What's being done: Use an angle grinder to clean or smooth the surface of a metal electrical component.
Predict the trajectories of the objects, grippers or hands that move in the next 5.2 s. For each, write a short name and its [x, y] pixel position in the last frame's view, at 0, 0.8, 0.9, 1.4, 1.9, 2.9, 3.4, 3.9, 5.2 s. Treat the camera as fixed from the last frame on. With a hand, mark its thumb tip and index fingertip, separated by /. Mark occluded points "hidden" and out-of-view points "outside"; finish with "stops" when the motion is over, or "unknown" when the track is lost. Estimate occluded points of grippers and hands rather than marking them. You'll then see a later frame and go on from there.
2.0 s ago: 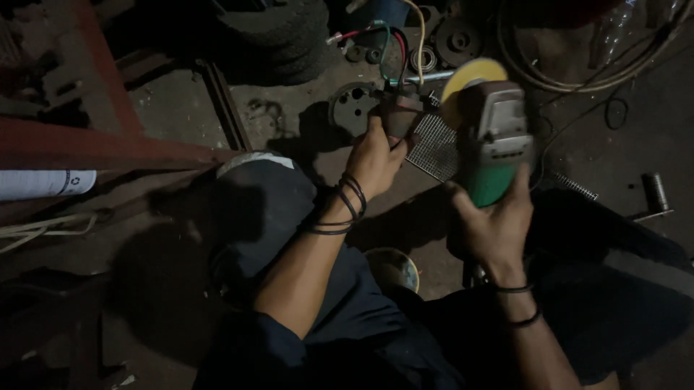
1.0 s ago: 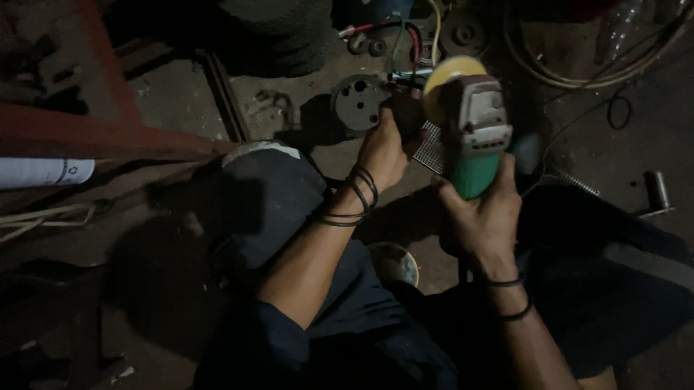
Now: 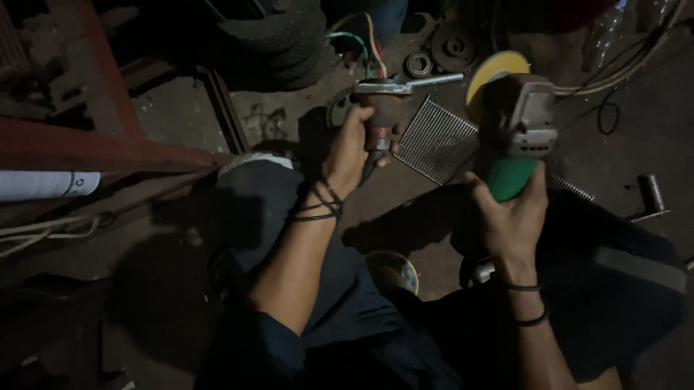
green angle grinder with yellow disc: [518, 130] [476, 135] [472, 136] [471, 134] [473, 132] [473, 134] [466, 134] [480, 132] [520, 110]
conical metal component with coloured wires: [381, 110] [394, 109] [393, 109] [394, 107] [393, 102] [392, 97] [390, 97] [389, 100] [246, 148]
left hand: [380, 105]/[394, 119] [407, 126]/[373, 112] [409, 126]/[379, 113] [406, 126]/[372, 112] [403, 124]/[370, 105] [397, 122]/[364, 96] [390, 127]/[364, 94] [399, 117]/[361, 97] [199, 145]/[248, 118]
right hand: [471, 174]/[504, 163] [432, 184]/[474, 166] [429, 182]/[471, 166] [428, 180]/[470, 166] [432, 181]/[471, 165] [437, 186]/[487, 158] [433, 184]/[484, 155] [452, 179]/[494, 157] [479, 165]/[497, 149]

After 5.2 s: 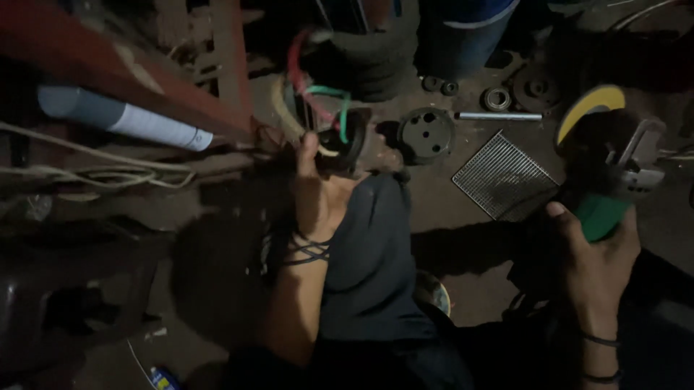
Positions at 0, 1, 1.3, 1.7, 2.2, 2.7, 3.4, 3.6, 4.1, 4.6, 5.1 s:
green angle grinder with yellow disc: [614, 163] [594, 155] [591, 150] [613, 152] outside outside [676, 163] [647, 167] [663, 185] [626, 193] [490, 214]
conical metal component with coloured wires: [352, 146] [332, 216] [340, 219] [349, 181] [429, 59] [410, 131] [394, 198] [401, 189] [387, 198] [379, 193] [382, 195]
left hand: [313, 136]/[355, 123] [285, 233]/[297, 221] [298, 288]/[287, 268] [362, 206]/[328, 156] [485, 41]/outside [526, 45]/outside [405, 220]/[385, 166] [402, 222]/[389, 157] [386, 232]/[376, 166] [367, 224]/[372, 163] [385, 231]/[382, 163]
right hand: [559, 208]/[581, 197] [548, 198]/[561, 204] [540, 200]/[558, 208] [557, 199]/[574, 203] [641, 192]/[646, 206] outside [612, 208]/[634, 200] [591, 221]/[619, 204] [604, 232]/[622, 231] [566, 236]/[591, 233] [461, 275]/[511, 236]

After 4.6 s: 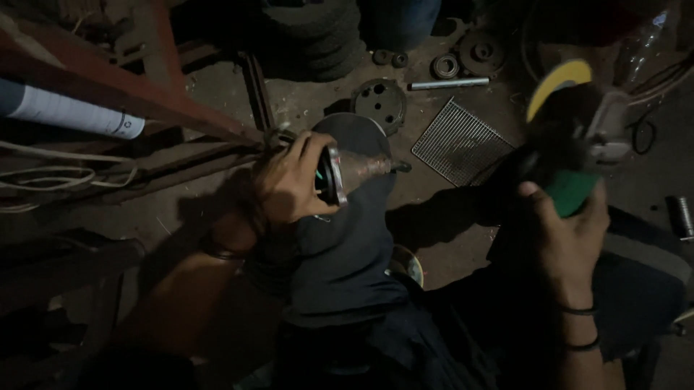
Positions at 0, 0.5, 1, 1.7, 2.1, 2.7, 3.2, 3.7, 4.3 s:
green angle grinder with yellow disc: [580, 135] [453, 176] [445, 188] [419, 190] [413, 189] [407, 192] [415, 188] [412, 188] [402, 189]
conical metal component with coloured wires: [347, 173] [349, 175] [357, 183] [349, 183] [341, 179] [331, 176] [333, 174] [329, 171] [327, 168]
left hand: [337, 205]/[331, 141] [355, 210]/[339, 140] [363, 219]/[341, 147] [349, 216]/[343, 144] [354, 214]/[340, 144] [353, 213]/[339, 143] [356, 210]/[338, 142] [346, 213]/[335, 144] [358, 205]/[340, 146]
right hand: [530, 187]/[553, 181] [432, 241]/[477, 195] [424, 252]/[469, 203] [412, 254]/[449, 200] [411, 255]/[451, 200] [406, 256]/[438, 213] [410, 252]/[444, 203] [405, 250]/[442, 205] [400, 252]/[434, 205]

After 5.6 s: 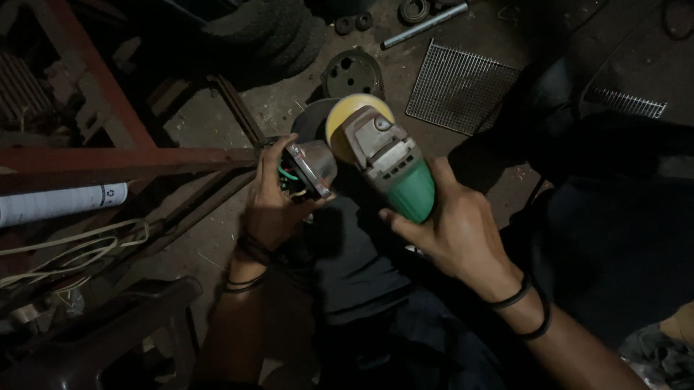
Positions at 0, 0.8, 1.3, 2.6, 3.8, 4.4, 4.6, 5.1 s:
green angle grinder with yellow disc: [385, 155] [369, 163] [366, 167] [365, 166] [363, 168] [433, 124] [430, 120] [446, 116]
conical metal component with coloured wires: [311, 168] [308, 172] [303, 171] [295, 175] [296, 176] [326, 152] stops
left hand: [334, 196]/[294, 137] [328, 200]/[291, 139] [325, 201]/[288, 138] [297, 203]/[277, 142] [301, 200]/[280, 140] [335, 195]/[295, 130] [337, 185]/[294, 128] [334, 166]/[307, 171]
right hand: [393, 224]/[419, 175] [386, 231]/[412, 175] [387, 231]/[406, 184] [368, 232]/[400, 176] [367, 233]/[399, 180] [429, 198]/[447, 155] [423, 189]/[450, 152] [435, 184]/[460, 150]

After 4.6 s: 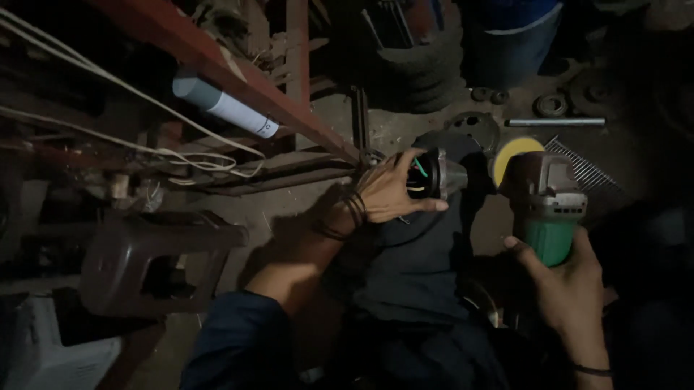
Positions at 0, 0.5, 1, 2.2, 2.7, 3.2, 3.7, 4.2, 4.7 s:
green angle grinder with yellow disc: [545, 198] [560, 203] [576, 213] [495, 213] [495, 211] [494, 212] [490, 214] [513, 216] [503, 214]
conical metal component with coloured wires: [445, 177] [447, 178] [440, 181] [428, 195] [423, 194] [422, 194] [418, 195] [426, 196] [424, 196]
left hand: [439, 208]/[424, 151] [444, 193]/[414, 187] [431, 197]/[417, 181] [438, 226]/[423, 173] [430, 224]/[419, 172] stops
right hand: [511, 249]/[546, 233] [522, 251]/[554, 236] [539, 264]/[568, 250] [471, 264]/[511, 245] [476, 264]/[512, 240] [477, 264]/[512, 238] [472, 263]/[513, 238] [491, 264]/[527, 244] [480, 261]/[523, 238]

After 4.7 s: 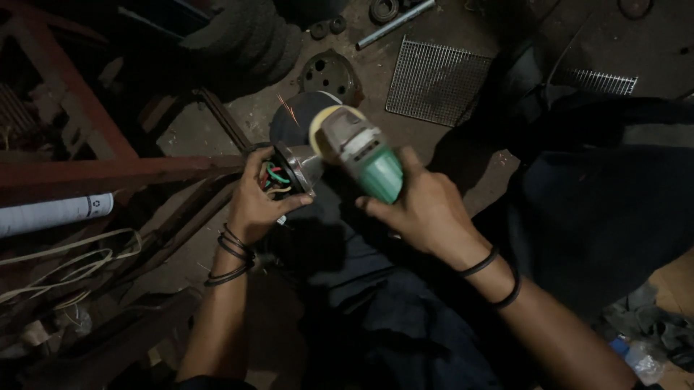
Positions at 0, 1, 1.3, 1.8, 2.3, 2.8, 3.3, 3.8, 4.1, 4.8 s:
green angle grinder with yellow disc: [358, 148] [360, 151] [348, 157] [352, 156] [352, 159] [360, 157] [442, 113] [398, 137] [379, 165] [363, 174]
conical metal component with coloured wires: [297, 170] [300, 175] [296, 176] [299, 176] [298, 177] [302, 180] [302, 141] [302, 182] stops
left hand: [314, 196]/[276, 149] [319, 206]/[280, 152] [324, 206]/[283, 149] [326, 209]/[283, 151] [325, 209]/[283, 153] [330, 198]/[287, 156] [319, 167]/[272, 139] [325, 205]/[284, 157] stops
right hand: [360, 207]/[394, 156] [365, 212]/[393, 163] [354, 217]/[385, 165] [359, 215]/[389, 170] [360, 216]/[390, 166] [369, 214]/[398, 164] [420, 183]/[451, 145] [394, 207]/[421, 158] [383, 225]/[411, 170] [372, 232]/[399, 185]

